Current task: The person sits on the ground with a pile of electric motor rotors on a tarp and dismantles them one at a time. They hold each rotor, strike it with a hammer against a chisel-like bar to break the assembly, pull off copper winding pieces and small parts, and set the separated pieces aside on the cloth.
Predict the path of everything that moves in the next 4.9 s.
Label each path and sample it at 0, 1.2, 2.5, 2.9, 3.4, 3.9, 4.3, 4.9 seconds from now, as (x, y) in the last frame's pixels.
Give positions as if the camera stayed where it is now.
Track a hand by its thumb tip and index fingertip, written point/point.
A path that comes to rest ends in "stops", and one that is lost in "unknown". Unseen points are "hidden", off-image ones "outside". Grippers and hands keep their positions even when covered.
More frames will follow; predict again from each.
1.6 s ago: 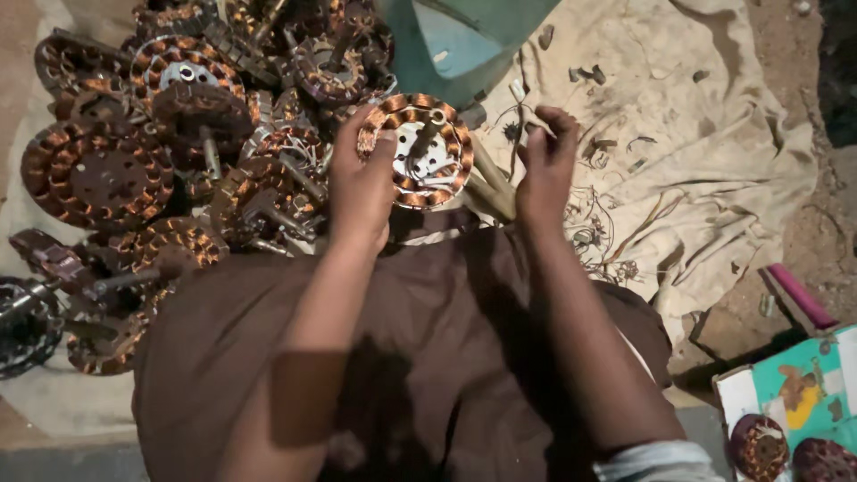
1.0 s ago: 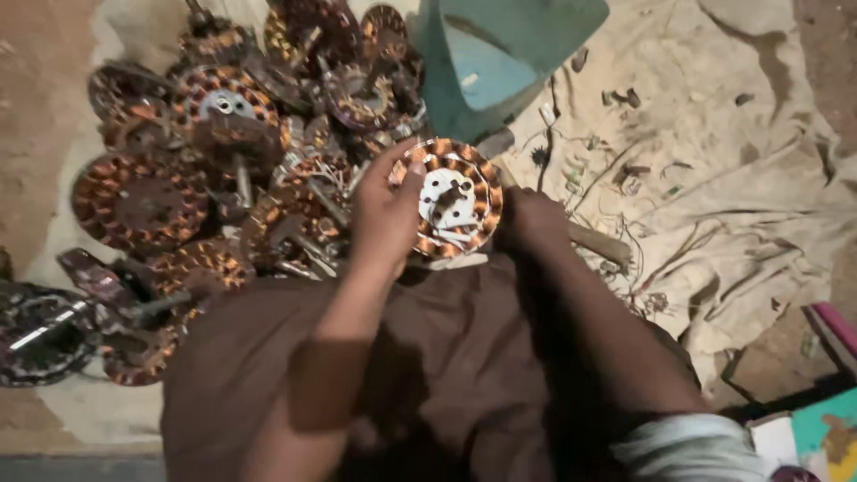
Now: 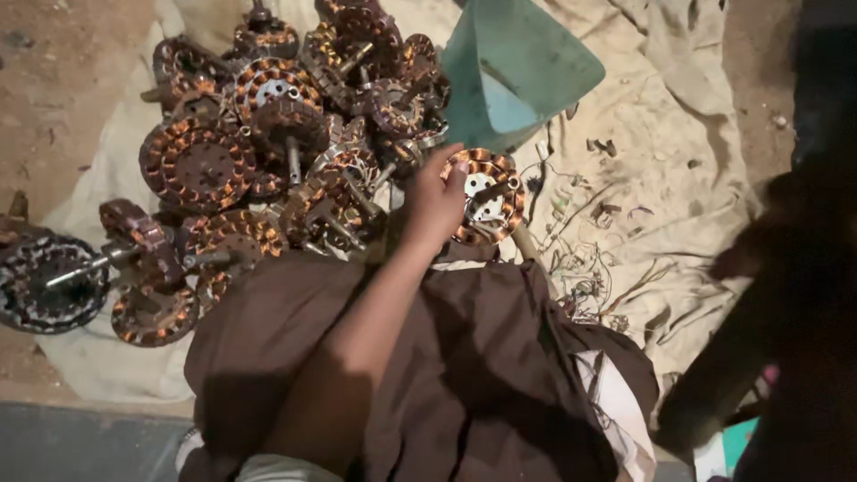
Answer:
wooden-handled sledge hammer: (730, 348) (687, 240) outside (676, 241) (637, 240) (632, 239) (578, 248) (560, 252)
steel shaft with bearing: (490, 193) (484, 203) (494, 201) (507, 196) (496, 202) (505, 197) (500, 207) (496, 202)
left hand: (462, 166)/(458, 149) (455, 177)/(456, 161) (468, 170)/(470, 156) (477, 167)/(480, 148) (469, 177)/(473, 160) (479, 162)/(481, 147) (477, 166)/(480, 148) (471, 172)/(469, 152)
right hand: (767, 226)/(818, 150) (667, 229)/(679, 205) outside (665, 235)/(658, 191) (647, 229)/(620, 204) (643, 224)/(613, 224) (588, 238)/(578, 221) (560, 246)/(550, 226)

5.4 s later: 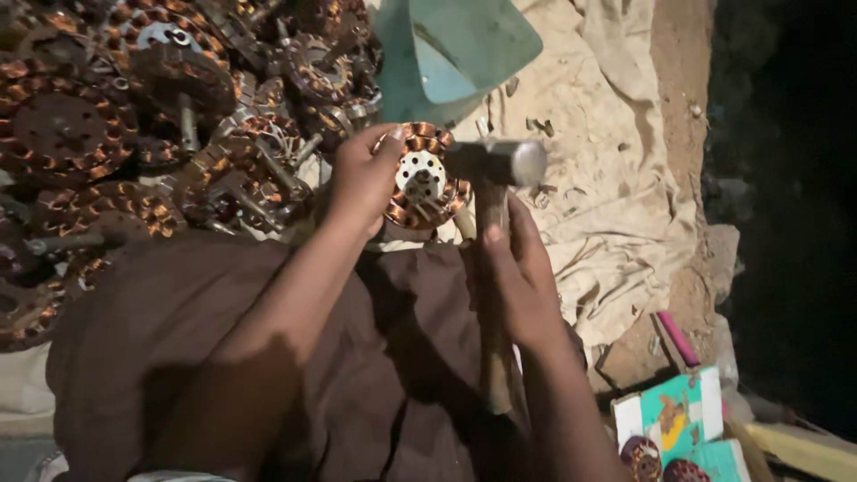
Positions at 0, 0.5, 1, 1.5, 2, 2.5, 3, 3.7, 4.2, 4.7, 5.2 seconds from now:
copper-wound stator with white wire sleeves: (420, 175) (431, 166) (418, 166) (417, 150) (329, 185) (340, 130) (333, 133) (358, 155) (389, 152) (362, 149) (362, 149)
wooden-handled sledge hammer: (493, 228) (497, 232) (476, 229) (536, 234) (524, 220) hidden hidden hidden hidden (492, 211) (492, 211)
steel shaft with bearing: (422, 177) (421, 170) (420, 162) (418, 152) (420, 187) (420, 187) (430, 167) (472, 191) (469, 189) (396, 217) (392, 216)
left hand: (399, 134)/(405, 131) (417, 125)/(420, 116) (405, 118)/(404, 110) (381, 101)/(388, 87) (293, 102)/(358, 153) (267, 86)/(310, 105) (306, 99)/(289, 120) (335, 136)/(309, 147) (387, 143)/(393, 118) (380, 154)/(410, 168) (414, 165)/(432, 171)
right hand: (489, 225)/(490, 188) (490, 233)/(488, 193) (472, 236)/(470, 195) (574, 232)/(531, 216) (514, 224)/(533, 206) (444, 211)/(458, 177) (442, 168)/(446, 153) (526, 189)/(529, 167) (518, 198)/(515, 184) (425, 213)/(434, 197) (416, 225)/(420, 214)

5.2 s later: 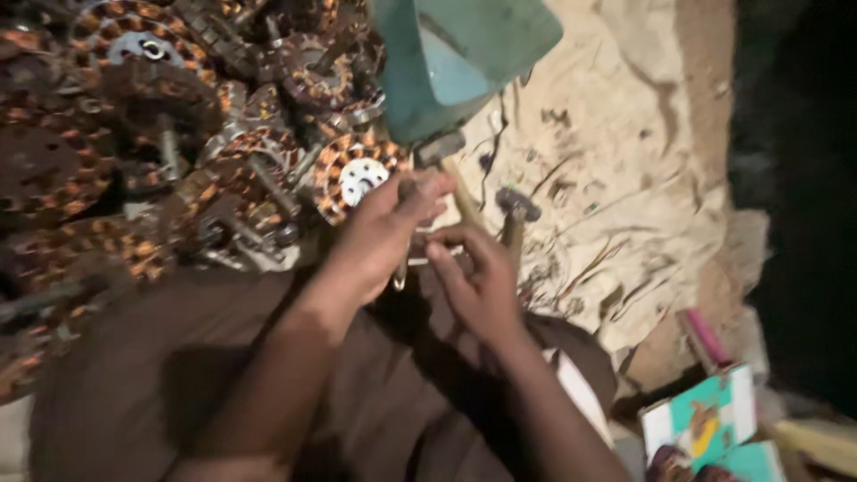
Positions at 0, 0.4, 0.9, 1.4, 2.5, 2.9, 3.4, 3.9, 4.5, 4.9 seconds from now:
steel shaft with bearing: (403, 241) (424, 241) (412, 246) (409, 226) (374, 195) (363, 188) (374, 180) (385, 185) (458, 228) (504, 201)
left hand: (426, 183)/(446, 185) (422, 188)/(452, 183) (408, 171)/(445, 145) (414, 172)/(438, 157) (352, 125)/(370, 148) (327, 119)/(337, 141) (334, 107)/(362, 140) (325, 107)/(378, 138) (493, 255)/(495, 199) (421, 163)/(384, 69)
right hand: (430, 248)/(434, 235) (441, 234)/(444, 219) (425, 214)/(423, 200) (418, 228)/(423, 223) (404, 213)/(411, 204) (408, 195)/(413, 185) (411, 212)/(424, 209) (422, 238)/(414, 224) (451, 239)/(474, 206) (458, 199)/(472, 184)

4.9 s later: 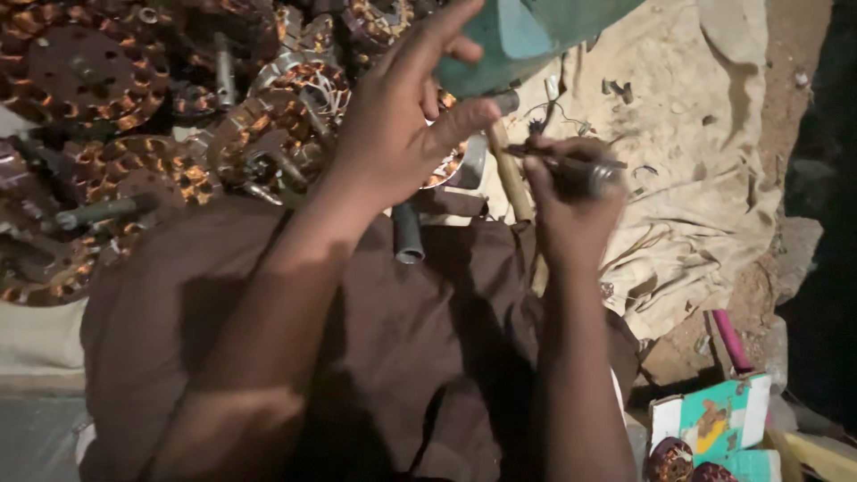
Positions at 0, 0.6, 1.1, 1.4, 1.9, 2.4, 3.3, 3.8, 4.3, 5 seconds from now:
copper-wound stator with white wire sleeves: (442, 150) (442, 150) (442, 150) (442, 150) (434, 140) (424, 135) (473, 181) (511, 201) (491, 225) (542, 114)
steel shaft with bearing: (569, 166) (525, 172) (558, 176) (560, 174) (507, 160) hidden hidden hidden hidden hidden
left hand: (496, 111)/outside (501, 111)/(494, 72) (497, 202)/(509, 177) (503, 215)/(519, 187) (451, 116)/(448, 68) (429, 128)/(396, 68) (434, 154)/(443, 128) (463, 164)/(462, 168) (445, 147)/(445, 85) (435, 99)/(424, 58)
right hand: (516, 160)/(534, 144) (492, 159)/(511, 148) (530, 196)/(566, 151) (575, 179)/(579, 152) (511, 152)/(539, 124) (504, 174)/(535, 144) (513, 226)/(512, 194) (539, 223)/(548, 217) (536, 215)/(527, 226) (478, 184)/(491, 168)

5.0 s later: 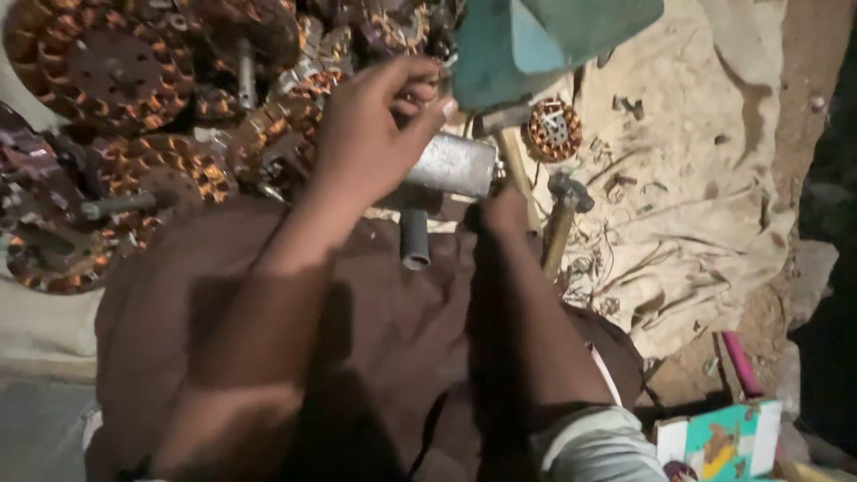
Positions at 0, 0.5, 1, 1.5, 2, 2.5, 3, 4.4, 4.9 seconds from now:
wooden-handled sledge hammer: (562, 221) (562, 221) (562, 221) (562, 221) (562, 221) (562, 221) (562, 221) outside outside
short metal pipe: (414, 240) (414, 240) (414, 240) (436, 254) (479, 164) hidden hidden hidden hidden
copper-wound stator with shaft and bearing: hidden hidden hidden (330, 140) (393, 216) (548, 179) (501, 150) stops
left hand: (449, 109)/(439, 69) (352, 45)/(331, 5) (380, 124)/(352, 89) (368, 155)/(361, 150) (398, 221)/(378, 196) (541, 241)/(546, 249) (493, 225)/(490, 72) (503, 208)/(511, 84) (499, 210)/(511, 93)
right hand: (488, 195)/(501, 180) (515, 175)/(518, 161) (513, 208)/(506, 183) (437, 264)/(444, 224) (454, 200)/(512, 135) (629, 183)/(558, 169) (545, 149)/(533, 136) outside outside

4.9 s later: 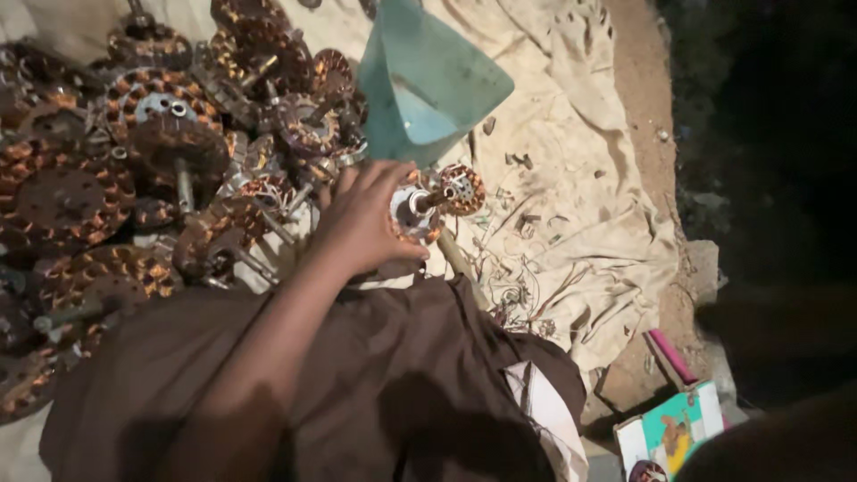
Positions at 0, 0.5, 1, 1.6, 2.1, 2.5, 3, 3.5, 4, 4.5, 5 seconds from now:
wooden-handled sledge hammer: (777, 321) (768, 368) (739, 366) (732, 343) (791, 390) (581, 228) (531, 243) (469, 231) (533, 176) (720, 177) (829, 156)
copper-wound stator with shaft and bearing: (408, 208) (412, 206) (410, 208) (408, 204) (407, 206) (411, 205) (406, 206) (393, 211) (386, 201) stops
left hand: (419, 259)/(408, 167) (422, 260)/(410, 166) (422, 259)/(410, 166) (418, 257)/(404, 165) (421, 256)/(405, 162) (430, 257)/(409, 159) (418, 254)/(399, 157) (407, 259)/(389, 172) (394, 250)/(380, 163) (400, 251)/(383, 163) (402, 253)/(382, 165)
right hand: outside (833, 259)/(812, 219) (847, 256)/(801, 231) outside/(825, 247) outside/(829, 235) (599, 222)/(583, 240) (541, 242)/(527, 256) (510, 251)/(510, 219) (556, 216)/(544, 172) (635, 222)/(615, 194) (768, 230)/(707, 179)

